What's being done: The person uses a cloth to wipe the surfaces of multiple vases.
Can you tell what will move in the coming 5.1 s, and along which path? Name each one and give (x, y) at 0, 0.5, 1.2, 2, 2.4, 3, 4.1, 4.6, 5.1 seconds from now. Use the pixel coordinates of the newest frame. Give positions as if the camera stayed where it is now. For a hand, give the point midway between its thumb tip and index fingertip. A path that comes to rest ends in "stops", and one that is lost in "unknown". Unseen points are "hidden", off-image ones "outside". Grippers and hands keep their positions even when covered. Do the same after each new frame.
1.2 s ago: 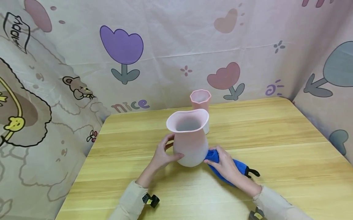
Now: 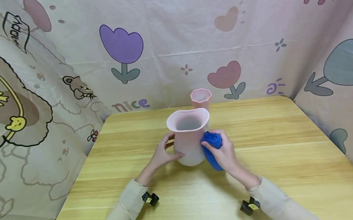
blue cloth: (213, 149) (211, 140) (222, 133) (227, 138) (227, 142) (223, 144) (215, 143) (217, 155) (223, 163)
right hand: (203, 139) (202, 130) (219, 122) (222, 125) (221, 130) (215, 134) (205, 136) (206, 150) (208, 158)

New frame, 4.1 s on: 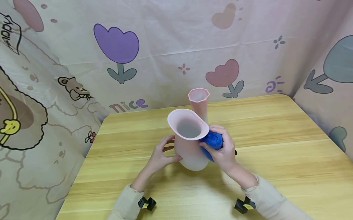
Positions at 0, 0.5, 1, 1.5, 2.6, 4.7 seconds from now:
blue cloth: (212, 144) (216, 156) (222, 163) (227, 169) (220, 160) (215, 155)
right hand: (203, 137) (204, 151) (206, 159) (205, 163) (207, 154) (204, 150)

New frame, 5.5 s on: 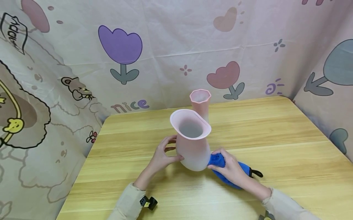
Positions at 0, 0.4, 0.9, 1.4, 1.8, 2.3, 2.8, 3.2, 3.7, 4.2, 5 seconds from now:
large pink and white vase: (192, 141) (193, 141) (193, 141) (192, 141) (192, 141) (193, 141) (192, 141) (191, 139) (181, 131) (170, 124) (163, 119)
blue cloth: (227, 169) (229, 170) (223, 165) (215, 150) (216, 143) (226, 143) (234, 148) (234, 148) (236, 148) (236, 149) (237, 152)
right hand: (207, 162) (206, 165) (209, 157) (205, 142) (210, 134) (220, 132) (227, 138) (227, 138) (229, 139) (229, 139) (229, 141)

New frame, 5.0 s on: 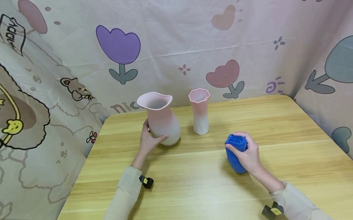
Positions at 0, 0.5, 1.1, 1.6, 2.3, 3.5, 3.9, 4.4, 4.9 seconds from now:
slim octagonal pink and white vase: (200, 112) (200, 112) (200, 112) (200, 113) (200, 120) (200, 140) stops
blue cloth: (236, 152) (236, 153) (233, 150) (233, 151) (233, 149) (229, 143) (219, 134) (216, 144) (221, 155)
left hand: (154, 126) (163, 131) (193, 115) (198, 111) (198, 119) (196, 139) stops
right hand: (228, 141) (229, 142) (226, 139) (226, 139) (226, 137) (222, 131) (211, 127) (209, 136) (207, 143)

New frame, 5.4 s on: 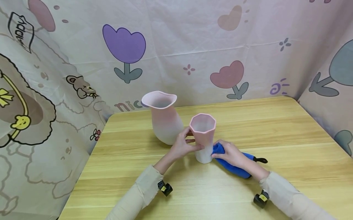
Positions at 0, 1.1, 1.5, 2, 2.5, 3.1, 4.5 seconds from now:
blue cloth: (231, 161) (223, 145) (224, 135) (223, 141) (224, 154) (232, 161) (230, 138)
right hand: (209, 152) (213, 133) (215, 124) (213, 131) (210, 143) (209, 150) (222, 125)

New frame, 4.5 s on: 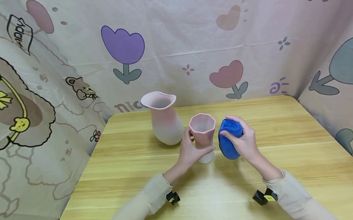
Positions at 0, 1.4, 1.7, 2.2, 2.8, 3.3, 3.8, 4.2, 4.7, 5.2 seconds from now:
blue cloth: (229, 138) (232, 145) (230, 140) (225, 131) (223, 142) (226, 158) (233, 163) (227, 157) (224, 142) (226, 132)
right hand: (222, 125) (223, 132) (222, 128) (215, 122) (213, 132) (210, 145) (209, 152) (211, 144) (215, 129) (216, 122)

